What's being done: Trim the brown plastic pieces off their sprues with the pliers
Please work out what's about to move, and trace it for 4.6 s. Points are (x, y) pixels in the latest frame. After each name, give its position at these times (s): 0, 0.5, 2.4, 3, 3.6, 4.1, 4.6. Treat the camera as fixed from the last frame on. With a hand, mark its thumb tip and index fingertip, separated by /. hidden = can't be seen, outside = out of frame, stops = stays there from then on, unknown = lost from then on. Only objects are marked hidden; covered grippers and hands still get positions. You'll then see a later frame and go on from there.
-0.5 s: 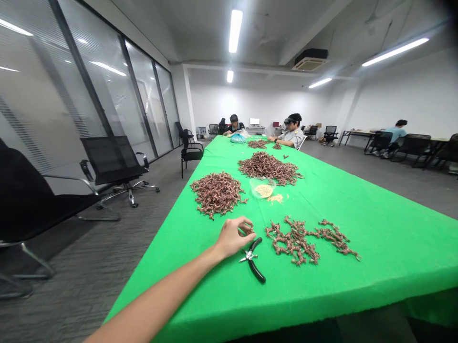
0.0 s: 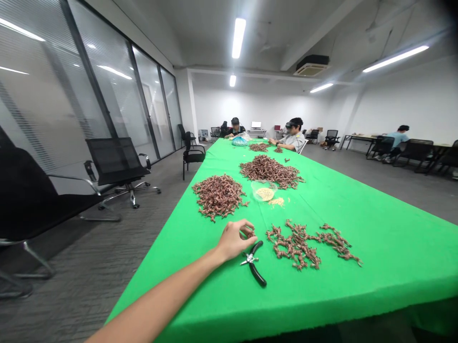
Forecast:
black-handled pliers: (253, 262) (253, 262) (291, 267) (291, 261) (253, 239) (261, 218) (256, 222)
small brown plastic piece: (246, 232) (243, 224) (236, 178) hidden hidden hidden hidden
small brown plastic piece: (273, 233) (273, 233) (273, 233) (273, 230) (237, 214) (240, 212) (236, 209)
left hand: (257, 239)/(255, 230) (252, 229)/(249, 221) (242, 181)/(239, 175) (274, 236)/(273, 230) (246, 213)/(243, 211) (246, 214)/(241, 213) (245, 213)/(241, 206)

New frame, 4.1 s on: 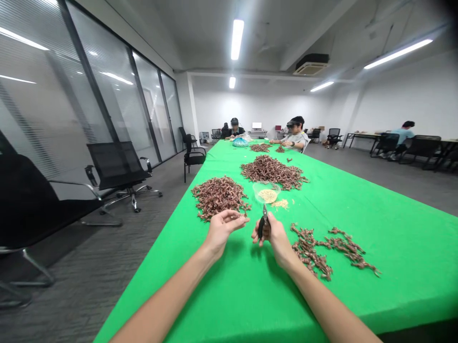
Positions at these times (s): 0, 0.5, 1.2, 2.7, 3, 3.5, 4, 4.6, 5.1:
black-handled pliers: (264, 223) (259, 227) (263, 229) (265, 231) stops
small brown plastic piece: (240, 217) (237, 213) (241, 219) (251, 222) (251, 223) (247, 221) stops
left hand: (247, 219)/(242, 218) (246, 219)/(241, 210) (249, 223)/(243, 219) (254, 229)/(255, 221) (255, 230)/(256, 223) (255, 229)/(251, 220) stops
right hand: (269, 212)/(255, 230) (263, 216)/(251, 234) (262, 217)/(255, 235) (260, 231)/(261, 226) (259, 232)/(261, 230) (256, 233)/(256, 238) stops

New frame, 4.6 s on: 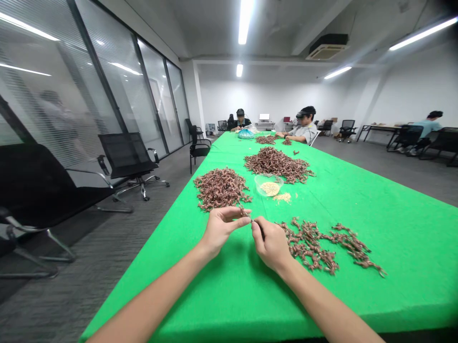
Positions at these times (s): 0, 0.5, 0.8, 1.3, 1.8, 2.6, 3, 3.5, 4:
left hand: (251, 221)/(248, 214) (251, 220)/(249, 213) (249, 216)/(251, 212) (246, 213)/(250, 211) (245, 214)/(249, 212) (247, 214)/(249, 213) (245, 215)/(243, 209) (249, 220)/(242, 210) (249, 217)/(246, 211)
right hand: (253, 225)/(253, 232) (254, 224)/(255, 233) (256, 223)/(255, 231) (254, 223)/(255, 231) (253, 223)/(255, 233) (253, 223)/(256, 233) (255, 224)/(257, 224) (254, 224)/(260, 221) (254, 224)/(261, 223)

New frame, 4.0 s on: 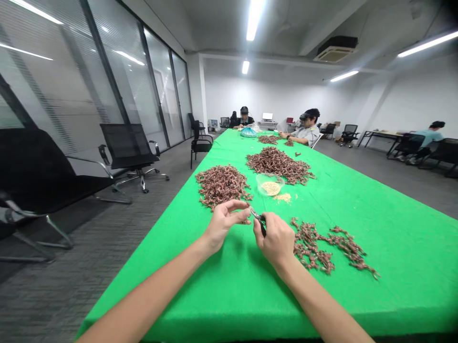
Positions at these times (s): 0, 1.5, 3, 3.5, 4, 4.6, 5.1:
black-handled pliers: (260, 222) (264, 222) (259, 224) (259, 224) (260, 219) (263, 219) (250, 231)
small brown plastic piece: (248, 213) (250, 212) (247, 214) (245, 214) (233, 213) (231, 208) (224, 182)
left hand: (251, 214)/(248, 207) (250, 212)/(254, 206) (247, 211)/(255, 206) (247, 210)/(254, 207) (236, 208)/(240, 205) (237, 200)/(236, 203) (235, 180)/(229, 178)
right hand: (256, 221)/(262, 221) (259, 218)/(258, 224) (255, 221)/(256, 232) (255, 221)/(256, 235) (260, 215)/(256, 229) (261, 215)/(258, 227) (247, 231)/(251, 236)

